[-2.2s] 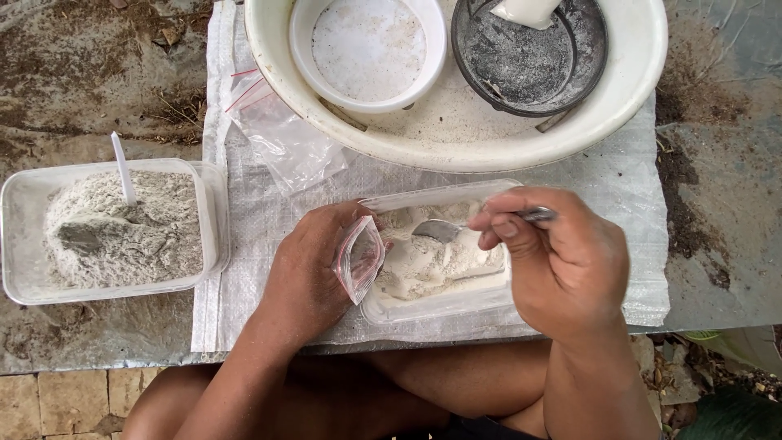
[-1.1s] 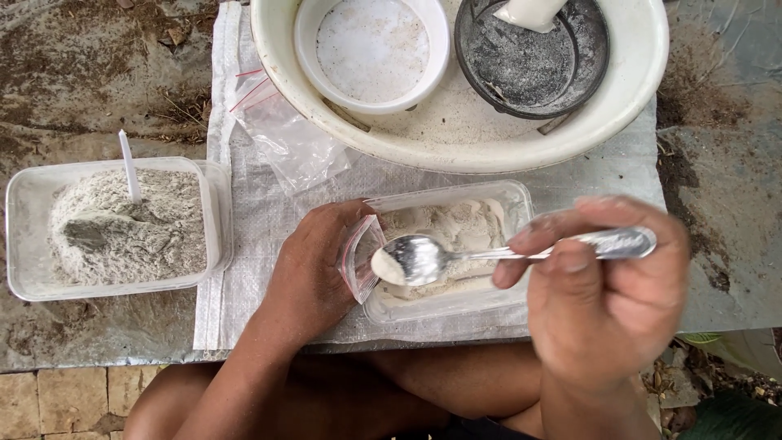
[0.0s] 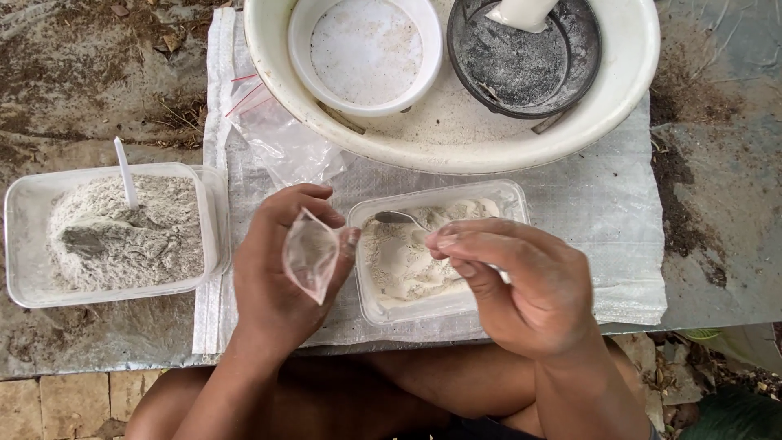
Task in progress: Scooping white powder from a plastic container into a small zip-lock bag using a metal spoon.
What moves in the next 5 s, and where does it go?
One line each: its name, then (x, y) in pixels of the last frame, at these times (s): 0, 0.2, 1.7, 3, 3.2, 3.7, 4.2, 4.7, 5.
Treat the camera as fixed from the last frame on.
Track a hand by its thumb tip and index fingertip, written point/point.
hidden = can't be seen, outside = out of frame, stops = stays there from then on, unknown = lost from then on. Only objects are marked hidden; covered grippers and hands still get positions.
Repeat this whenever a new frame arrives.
metal spoon: (423, 227) (436, 237) (373, 285) (371, 302) (379, 306) (407, 306) (386, 294) (407, 302) (477, 226)
small zip-lock bag with red seal: (310, 254) (325, 251) (350, 263) stops
left hand: (356, 241)/(321, 209) (365, 242)/(338, 204) (392, 271)/(366, 222) (391, 274)/(366, 236) (390, 275)/(367, 235) (390, 271)/(369, 220) (384, 266)/(366, 226) (381, 274)/(366, 220) (387, 266)/(366, 216)
right hand: (447, 259)/(445, 247) (451, 251)/(460, 230) (385, 359)/(379, 350) (382, 371)/(388, 359) (395, 377)/(408, 367) (432, 349)/(446, 319) (402, 376)/(398, 361) (451, 370)/(450, 366) (504, 227)/(514, 201)

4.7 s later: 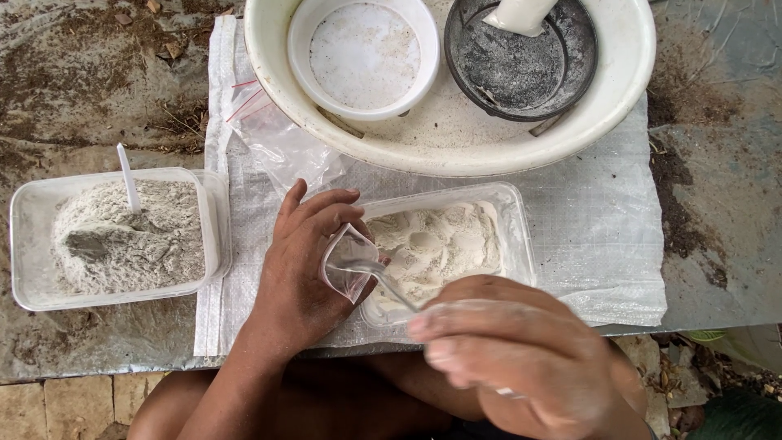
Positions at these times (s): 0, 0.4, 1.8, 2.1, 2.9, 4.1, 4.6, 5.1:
metal spoon: (403, 299) (472, 225) (464, 222) (500, 240) (512, 222) (465, 222) (455, 224) (461, 220)
right hand: (446, 365)/(445, 361) (499, 227)/(507, 200) (487, 218)/(489, 193) (577, 236)/(581, 202) (546, 217)/(559, 191) (477, 224)/(493, 189) (469, 224)/(488, 196) (482, 224)/(488, 192)

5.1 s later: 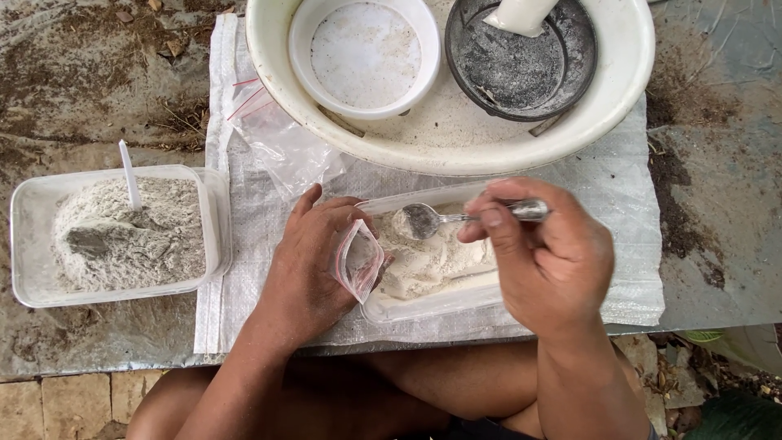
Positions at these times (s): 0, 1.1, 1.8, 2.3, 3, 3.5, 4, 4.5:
metal spoon: (462, 218) (500, 246) (475, 218) (465, 217) (457, 221) (460, 217) (491, 221) (506, 251)
right hand: (483, 222)/(489, 190) (555, 265)/(573, 237) (496, 217)/(513, 192) (482, 212)/(496, 191) (472, 215)/(479, 191) (479, 211)/(491, 187) (535, 203)/(548, 179) (598, 241)/(605, 212)

